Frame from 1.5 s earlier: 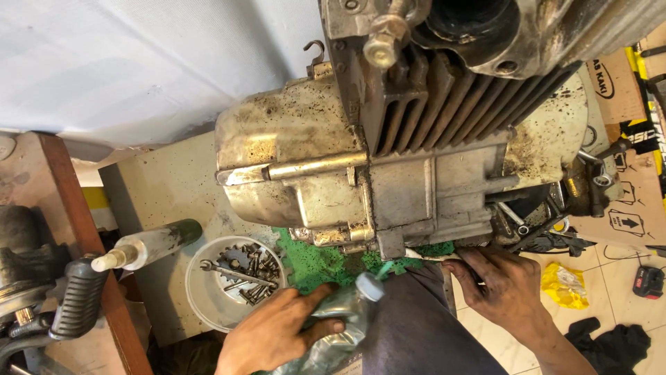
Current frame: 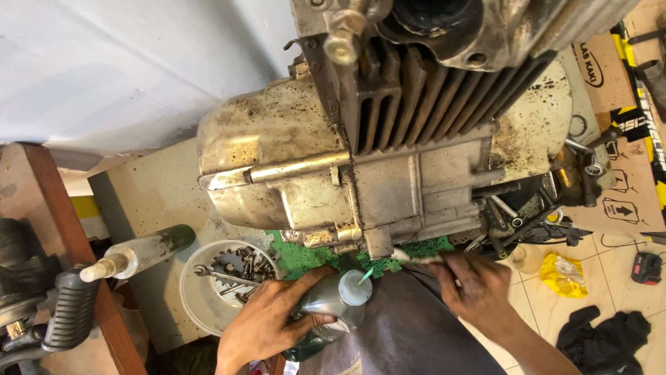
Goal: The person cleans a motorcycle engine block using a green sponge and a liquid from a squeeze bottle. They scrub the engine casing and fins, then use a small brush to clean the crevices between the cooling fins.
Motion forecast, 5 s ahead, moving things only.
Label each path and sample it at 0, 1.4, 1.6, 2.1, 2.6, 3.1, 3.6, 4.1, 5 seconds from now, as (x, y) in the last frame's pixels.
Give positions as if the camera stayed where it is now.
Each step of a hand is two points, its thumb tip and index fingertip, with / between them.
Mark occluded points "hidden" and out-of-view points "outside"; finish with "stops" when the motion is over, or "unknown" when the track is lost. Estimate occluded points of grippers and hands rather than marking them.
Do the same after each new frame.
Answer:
plastic squeeze bottle with green nozzle: (328, 306) (331, 300) (338, 299) (341, 295) (338, 313) (334, 315) (327, 325) (330, 312) (339, 326)
white toothbrush: (423, 260) (401, 262) (423, 249) (418, 249) (417, 252) (424, 246) (382, 258) (388, 257) (467, 245)
left hand: (330, 319)/(333, 270) (332, 312)/(331, 263) (338, 307)/(336, 266) (343, 308)/(340, 262) (324, 334)/(342, 284) (327, 337)/(340, 284) (309, 344)/(329, 290) (323, 335)/(332, 279) (338, 348)/(341, 282)
right hand: (435, 259)/(443, 259) (425, 262)/(429, 259) (436, 247)/(444, 243) (434, 257)/(439, 248) (429, 259)/(437, 249) (433, 260)/(441, 255) (413, 277)/(407, 266) (419, 270)/(417, 264) (520, 258)/(524, 244)

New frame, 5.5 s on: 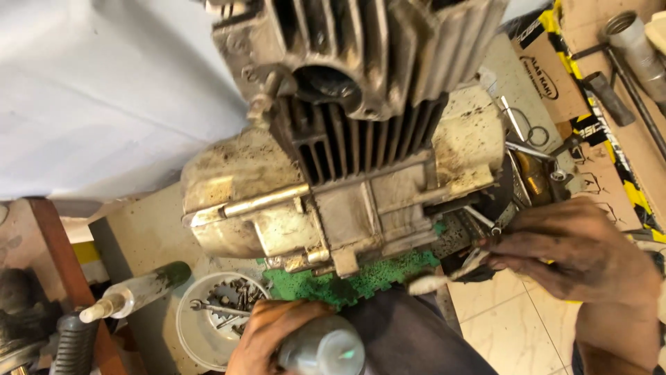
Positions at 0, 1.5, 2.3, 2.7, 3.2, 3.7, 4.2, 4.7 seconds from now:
plastic squeeze bottle with green nozzle: (323, 349) (237, 314) (132, 281) (141, 253) (148, 250) (160, 247) stops
white toothbrush: (453, 274) (277, 281) (151, 254) (169, 215) (193, 204) (204, 194) (235, 255) hidden
left hand: (321, 359)/(316, 305) (266, 322)/(207, 288) (165, 282)/(97, 276) (165, 257)/(100, 254) (180, 258)/(105, 265) (189, 275)/(117, 290) (235, 288)/(212, 278) (378, 292)/(366, 271)
right hand: (498, 265)/(493, 243) (289, 321)/(284, 292) (179, 282)/(160, 252) (193, 245)/(180, 212) (204, 245)/(207, 199) (207, 261)/(204, 213) (269, 315)/(243, 267) (416, 291)/(410, 261)

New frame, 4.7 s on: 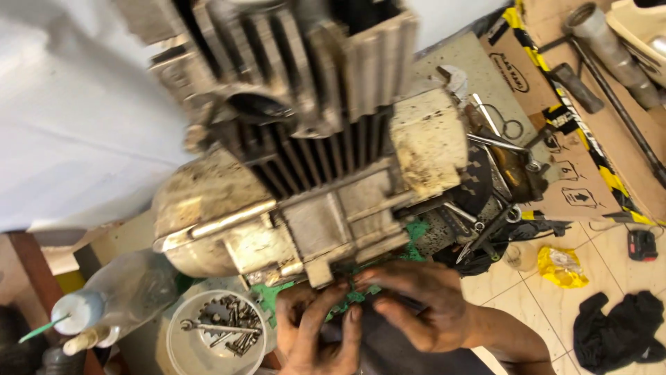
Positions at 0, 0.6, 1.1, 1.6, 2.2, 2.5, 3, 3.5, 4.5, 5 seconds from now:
dark cloth rag: (473, 187) (470, 177) (558, 189) (505, 265) (337, 222) (339, 204) (363, 228) (422, 183) (432, 194) (362, 196)
left hand: (351, 309)/(336, 289) (469, 267)/(455, 212) (474, 295)/(468, 249) (438, 303)/(410, 263) (296, 285)/(285, 258) (360, 277)/(332, 217) (354, 291)/(346, 262) (282, 277)/(283, 260) (292, 268)/(274, 225) (306, 270)/(281, 223)
right hand: (381, 306)/(369, 278) (464, 172)/(475, 136) (579, 187)/(594, 182) (616, 266)/(606, 247) (345, 271)/(345, 209) (365, 280)/(349, 212) (380, 279)/(365, 255) (429, 232)/(463, 200) (410, 264)/(419, 238) (360, 241)/(351, 212)

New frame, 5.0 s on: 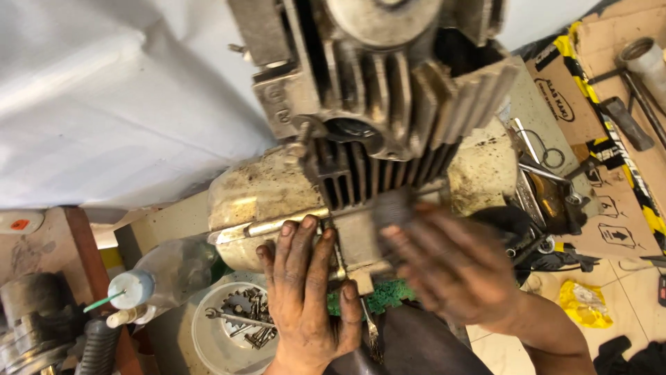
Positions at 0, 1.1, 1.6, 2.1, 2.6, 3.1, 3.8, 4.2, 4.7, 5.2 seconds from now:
dark cloth rag: (416, 217) (312, 283) (293, 267) (346, 265) (466, 314) (393, 333) (424, 316) (414, 207) (466, 198) (424, 219)
small paintbrush with pale handle: (370, 326) (370, 326) (370, 326) (436, 322) (508, 221) (424, 291) (284, 367) (337, 256) (311, 321) (278, 314)
left hand: (343, 279)/(324, 230) (263, 328)/(248, 298) (322, 296)/(283, 279) (339, 288)/(311, 238) (464, 359)/(496, 339) (414, 332)/(388, 268) outside/(354, 316) (321, 291)/(330, 244) (314, 336)/(296, 333) (262, 331)/(210, 334)
right hand: (397, 256)/(393, 228) (437, 250)/(453, 225) (385, 317)/(359, 325) (454, 330)/(449, 320) (513, 236)/(514, 209) (442, 317)/(440, 300) (455, 331)/(454, 288) (429, 255)/(438, 238) (479, 230)/(495, 209) (393, 258)/(382, 250)

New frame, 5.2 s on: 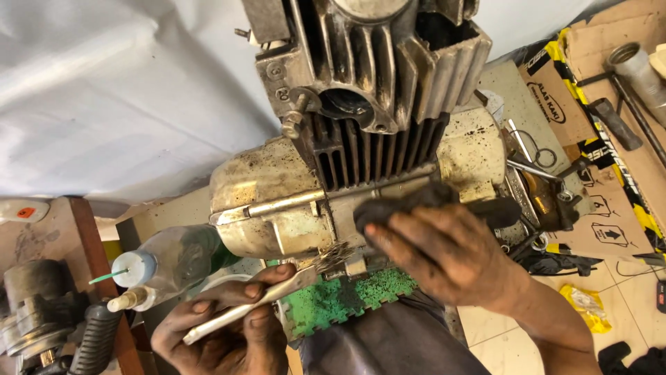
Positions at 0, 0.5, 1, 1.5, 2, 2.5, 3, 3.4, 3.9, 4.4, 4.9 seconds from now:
dark cloth rag: (416, 206) (423, 259) (408, 267) (418, 278) (459, 251) (457, 244) (425, 239) (427, 256) (449, 269) (458, 259) (442, 260)
small paintbrush with pale handle: (276, 292) (303, 295) (294, 291) (298, 293) (310, 303) (313, 301) (304, 296) (298, 307) (315, 312) (313, 303) (313, 302)
left hand: (260, 307)/(211, 308) (287, 310)/(241, 307) (285, 302)/(234, 306) (294, 308)/(248, 304) (296, 322)/(262, 313) (284, 338)/(269, 314) (288, 323)/(249, 310) (240, 333)/(283, 317) (243, 333)/(305, 302) (257, 327)/(293, 310) (290, 335)/(262, 320)
right hand: (387, 246)/(376, 235) (392, 300)/(379, 281) (418, 305)/(402, 298) (415, 323)/(419, 315) (464, 276)/(444, 255) (419, 271)/(411, 262) (415, 260)/(410, 259) (383, 276)/(391, 284) (389, 300)/(398, 296) (410, 294)/(409, 286) (415, 312)/(418, 302)

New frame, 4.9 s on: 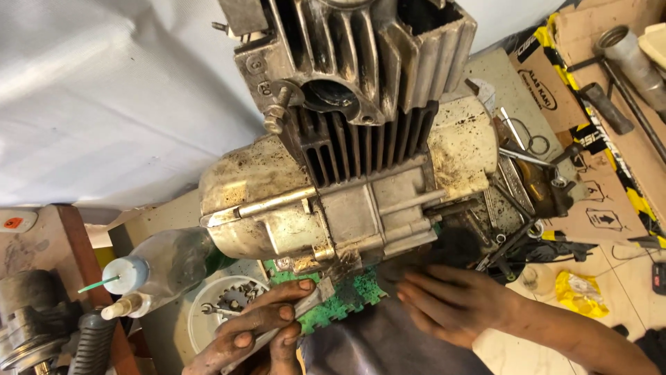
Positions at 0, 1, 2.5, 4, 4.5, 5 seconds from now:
dark cloth rag: (437, 255) (450, 247) (442, 236) (430, 264) (420, 266) (412, 269)
small paintbrush with pale handle: (307, 302) (335, 325) (350, 319) (330, 319) (334, 316) (338, 309)
left hand: (285, 336)/(254, 322) (323, 334)/(315, 338) (340, 340)/(317, 341) (329, 339)/(305, 344) (332, 337)/(301, 342) (338, 336)/(303, 328)
right hand: (412, 308)/(415, 298) (431, 296)/(432, 280) (410, 267)/(415, 262) (406, 288)/(403, 284) (390, 290)/(385, 285) (389, 296)/(389, 281)

